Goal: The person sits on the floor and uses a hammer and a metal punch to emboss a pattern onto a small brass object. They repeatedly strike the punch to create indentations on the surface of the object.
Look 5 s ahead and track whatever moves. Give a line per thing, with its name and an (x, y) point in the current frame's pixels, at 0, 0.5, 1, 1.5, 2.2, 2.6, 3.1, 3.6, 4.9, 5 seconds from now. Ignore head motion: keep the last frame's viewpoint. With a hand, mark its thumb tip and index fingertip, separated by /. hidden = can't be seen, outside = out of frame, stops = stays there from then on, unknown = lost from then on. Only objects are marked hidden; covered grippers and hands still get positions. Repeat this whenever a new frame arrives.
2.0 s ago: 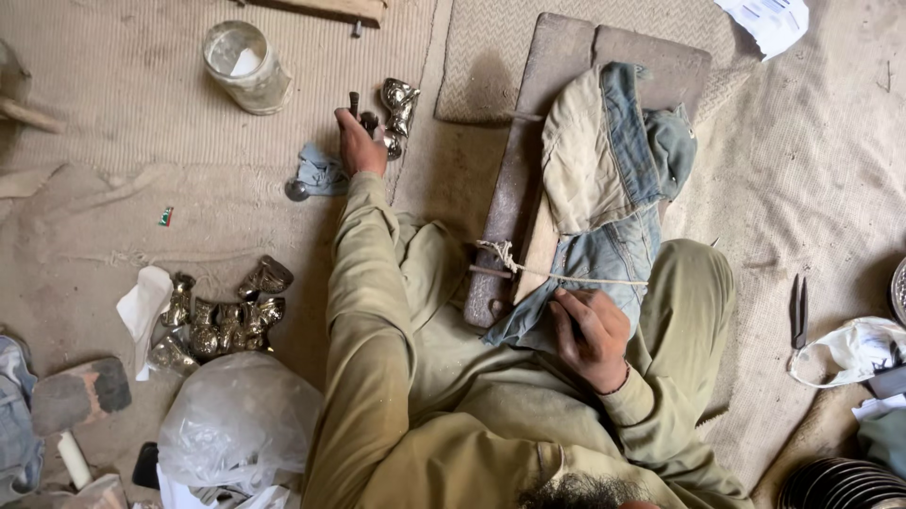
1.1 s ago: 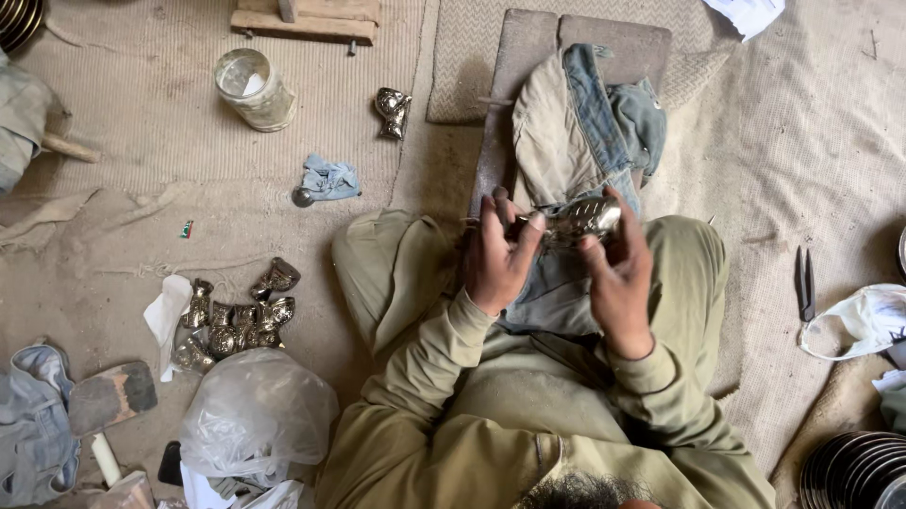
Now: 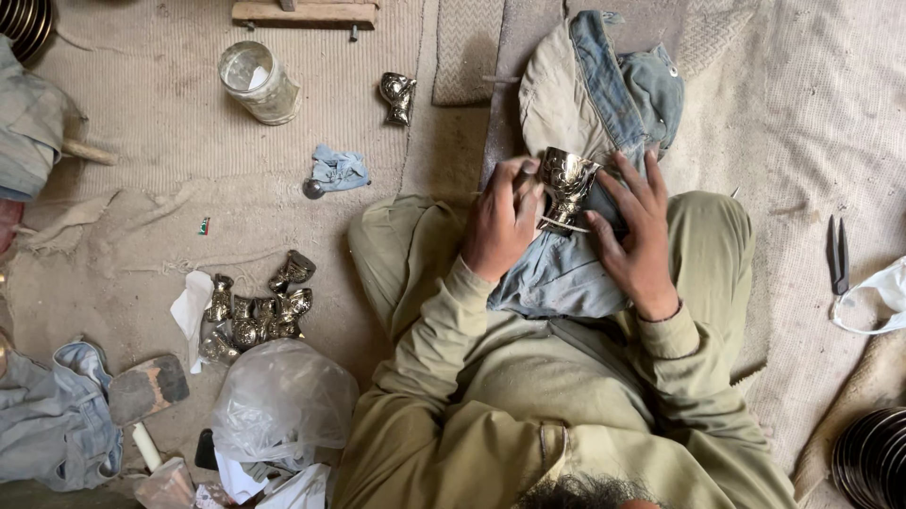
dark metal punch: (525, 178) (529, 139) (390, 186) (369, 206) (495, 171) (543, 167) (544, 157) (544, 153) (537, 149) (536, 149)
wooden stick mallet with yellow band: hidden hidden hidden hidden (795, 114) (637, 134) (619, 133) (619, 126) (607, 134) (611, 121)
left hand: (537, 185)/(533, 170) (545, 150)/(541, 141) (402, 188)/(404, 184) (380, 205)/(379, 201) (517, 189)/(511, 168) (560, 178)/(544, 159) (562, 167)/(547, 152) (561, 164)/(542, 147) stops
right hand: (587, 214)/(598, 176) (600, 217)/(606, 206) (778, 248)/(787, 243) (761, 283)/(788, 272) (787, 175)/(835, 106) (683, 197)/(680, 144) (703, 145)/(708, 127) (707, 139)/(706, 121) (694, 134)/(691, 116) (687, 129)/(691, 114)

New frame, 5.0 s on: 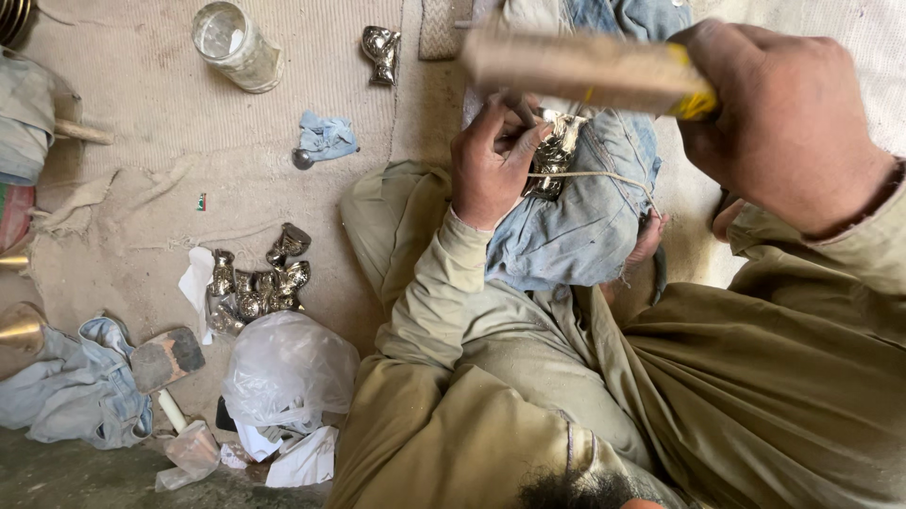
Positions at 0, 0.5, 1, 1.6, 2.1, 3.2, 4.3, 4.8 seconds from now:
wooden stick mallet with yellow band: (597, 75) (589, 89) (594, 94) (591, 99) (595, 92) (601, 106) (609, 117) (606, 117)
left hand: (546, 128)/(526, 116) (545, 128)/(529, 113) (547, 132)/(526, 125) (545, 134)/(532, 119) (545, 129)/(531, 118) (551, 138)/(537, 126) (548, 145)/(546, 129) (551, 147)/(546, 130)
right hand: (694, 76)/(697, 57) (700, 96)/(700, 70) (709, 93)/(699, 70) (697, 99)/(697, 74) (700, 95)/(696, 75) (704, 103)/(709, 86) (725, 104)/(724, 91) (706, 107)/(730, 103)

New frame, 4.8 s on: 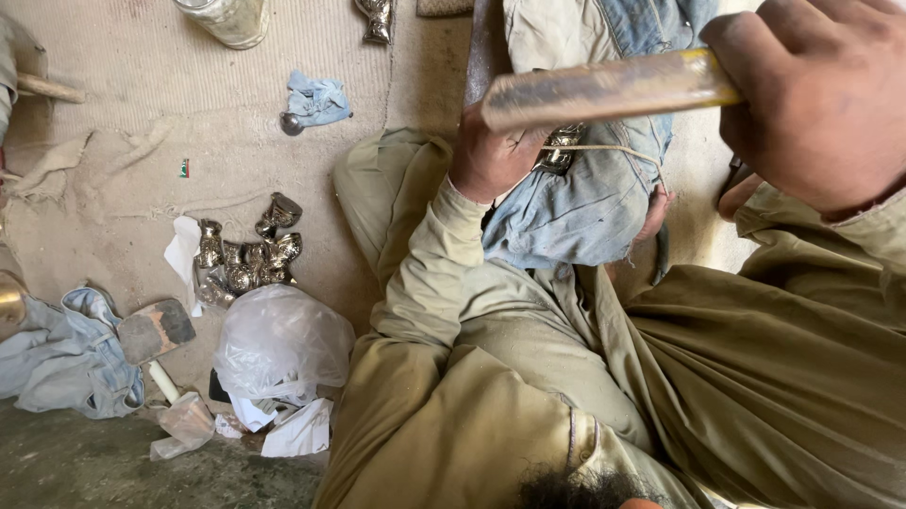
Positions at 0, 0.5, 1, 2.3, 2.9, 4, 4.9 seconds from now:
wooden stick mallet with yellow band: (620, 89) (631, 81) (622, 78) (626, 85) (623, 87) (645, 105) (646, 106)
right hand: (729, 81)/(757, 77) (739, 77)/(756, 71) (730, 79)/(729, 48) (738, 88)/(757, 77) (756, 73)/(744, 60) (722, 94)/(731, 75) (742, 88)/(738, 64)

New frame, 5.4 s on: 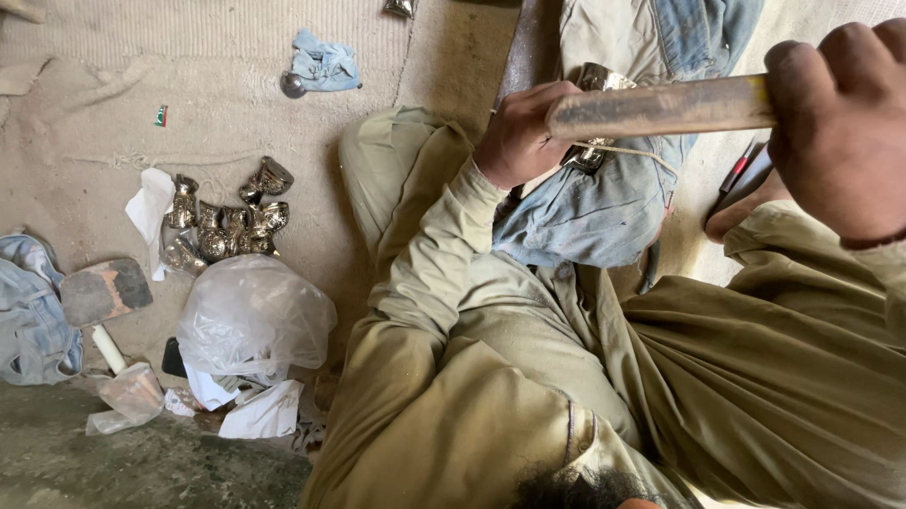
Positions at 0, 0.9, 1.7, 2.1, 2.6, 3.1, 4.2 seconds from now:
dark metal punch: hidden hidden hidden (533, 113) (577, 83) hidden (624, 87)
wooden stick mallet with yellow band: (671, 107) (670, 103) (692, 119) (676, 162) (687, 178) (707, 71) (723, 53)
left hand: (590, 128)/(590, 94) (589, 129)/(593, 101) (588, 124)/(588, 106) (580, 113)/(566, 89) (595, 100)/(587, 72) (622, 114)/(630, 68) (626, 118)/(632, 58)
right hand: (791, 99)/(787, 75) (782, 92)/(784, 68) (802, 106)/(815, 87) (776, 154)/(809, 121) (751, 195)/(769, 156) (790, 95)/(820, 87) (783, 69)/(812, 61)

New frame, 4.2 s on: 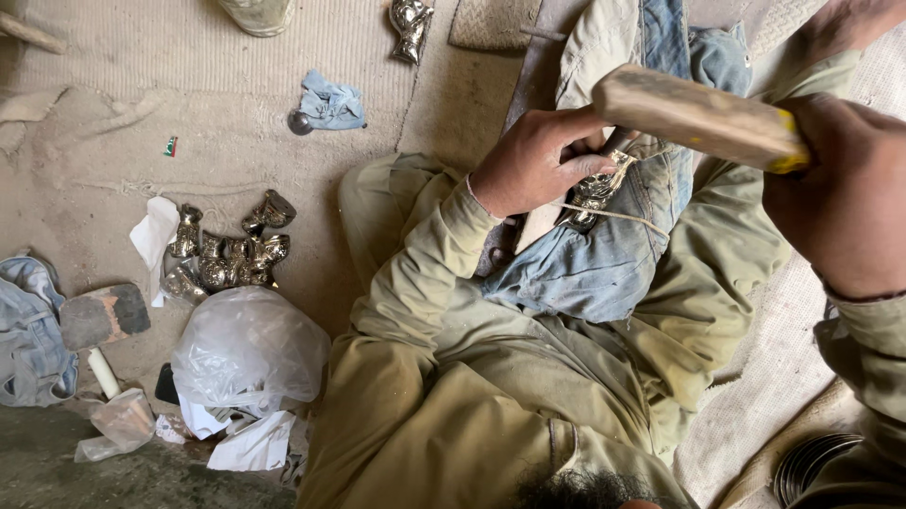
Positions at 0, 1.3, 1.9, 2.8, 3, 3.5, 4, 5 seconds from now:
dark metal punch: (617, 141) (622, 127) (620, 123) (607, 134) (611, 136) (617, 147) (615, 143) (616, 136)
wooden stick mallet with yellow band: (706, 120) (718, 101) (762, 79) (741, 144) (772, 144) (737, 145) (707, 131) (735, 114)
left hand: (618, 169)/(625, 117) (622, 159)/(635, 101) (619, 160)/(629, 107) (609, 159)/(614, 128) (605, 171)/(624, 124) (615, 176)/(634, 122) stops
right hand: (758, 139)/(782, 134) (773, 127)/(789, 108) (769, 128)/(789, 122) (784, 168)/(789, 144) (765, 181)/(784, 161) (761, 170)/(778, 154) (769, 161)/(778, 145) (769, 157)/(764, 133)

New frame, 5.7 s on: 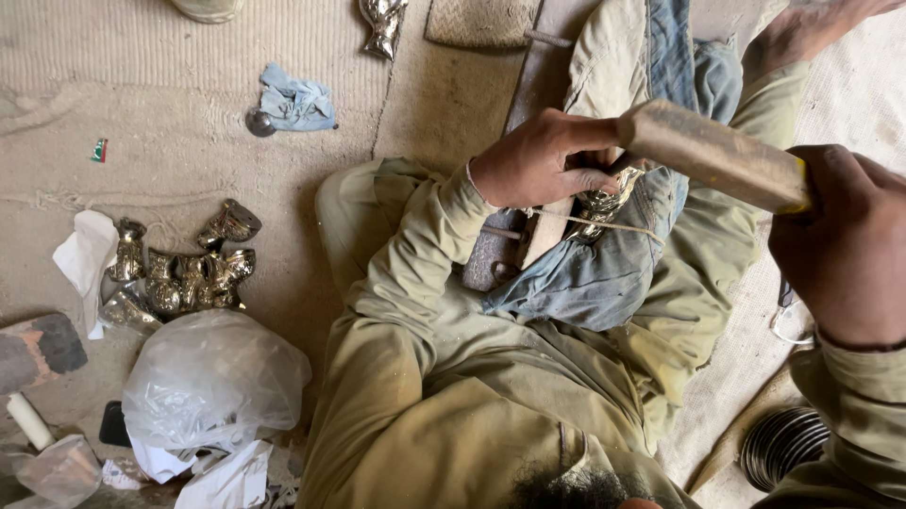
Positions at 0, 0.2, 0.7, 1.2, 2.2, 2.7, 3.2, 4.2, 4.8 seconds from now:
dark metal punch: (621, 164) (622, 163) (628, 157) (627, 151) (619, 154) (625, 135) (620, 140) (601, 143) (606, 104)
wooden stick mallet with yellow band: (722, 158) (720, 158) (758, 157) (854, 131) (749, 160) (757, 143) (731, 135) (711, 142) (733, 201)
left hand: (621, 194)/(649, 143) (620, 193)/(643, 146) (621, 191)/(651, 137) (620, 189)/(644, 142) (618, 180)/(627, 151) (621, 177)/(644, 117) (620, 176)/(636, 112) (605, 171)/(619, 128) (619, 133)/(622, 95)
right hand: (794, 194)/(795, 178) (789, 195)/(799, 178) (788, 179)/(808, 160) (794, 180)/(813, 166) (802, 195)/(799, 171) (775, 178)/(802, 164) (789, 166)/(797, 148) (798, 167)/(799, 154) (695, 263)/(717, 228)

